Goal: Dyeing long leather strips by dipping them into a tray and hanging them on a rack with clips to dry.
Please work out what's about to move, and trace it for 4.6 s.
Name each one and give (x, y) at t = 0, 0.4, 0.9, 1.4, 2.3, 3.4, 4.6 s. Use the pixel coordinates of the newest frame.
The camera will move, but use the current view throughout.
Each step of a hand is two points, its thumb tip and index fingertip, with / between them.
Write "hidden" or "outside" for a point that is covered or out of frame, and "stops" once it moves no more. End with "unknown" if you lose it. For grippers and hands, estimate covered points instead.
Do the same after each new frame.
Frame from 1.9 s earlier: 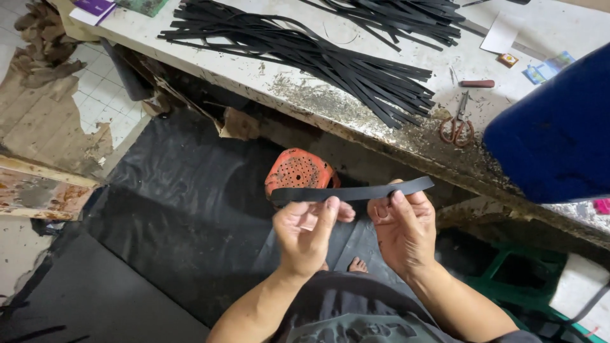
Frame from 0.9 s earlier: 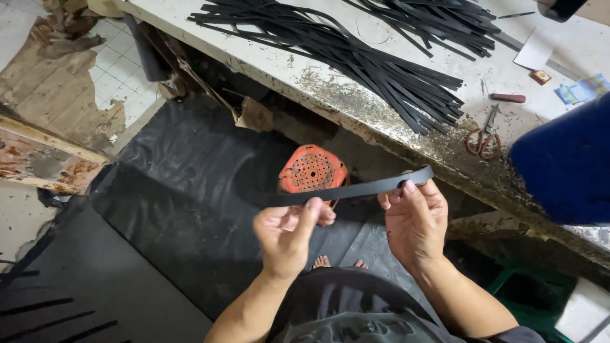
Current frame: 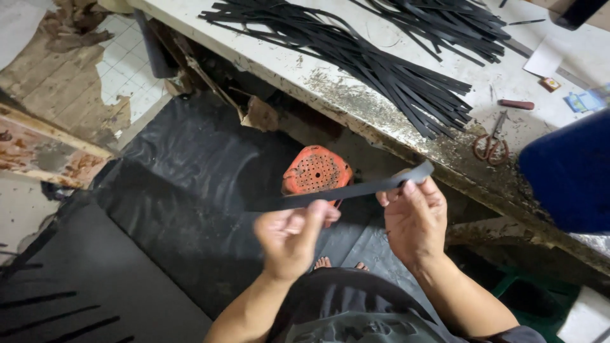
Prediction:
long black leather strip: (338, 193) (342, 196) (333, 195) (326, 192) (336, 181) (290, 170) (256, 104)
left hand: (322, 206)/(326, 207) (334, 205)/(343, 216) (308, 208)/(310, 224) (320, 200)/(332, 211) (303, 204)/(315, 211) (262, 202)/(268, 201) (225, 142)/(237, 147)
right hand: (408, 183)/(404, 182) (395, 189)/(390, 183) (386, 182)/(388, 184) (362, 189)/(359, 185) (381, 170)/(379, 173) (371, 150)/(378, 157) (320, 75)/(330, 83)

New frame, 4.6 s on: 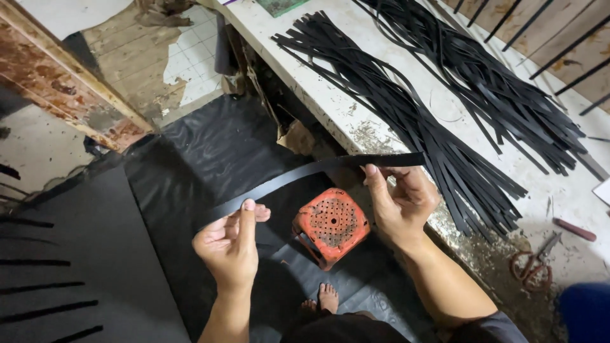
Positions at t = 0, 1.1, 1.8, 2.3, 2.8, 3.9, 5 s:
long black leather strip: (294, 174) (324, 84) outside outside hidden hidden outside
left hand: (249, 202)/(260, 208) (280, 110)/(283, 116) (340, 20)/outside outside outside unknown
right hand: (370, 167)/(377, 178) (402, 74)/(410, 83) outside unknown

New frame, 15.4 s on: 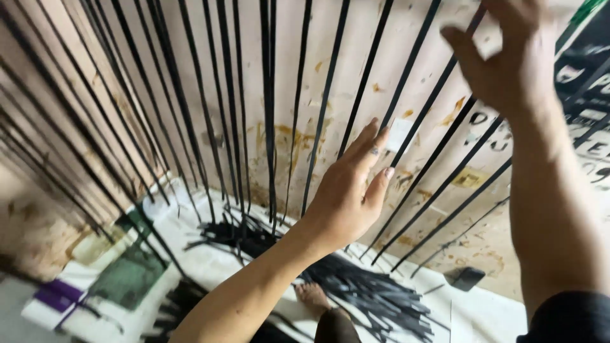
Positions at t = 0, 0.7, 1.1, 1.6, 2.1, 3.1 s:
left hand: (390, 172)/(389, 125) outside/(329, 310) outside outside outside outside
right hand: (436, 48)/(453, 20) outside/(352, 324) outside outside outside outside

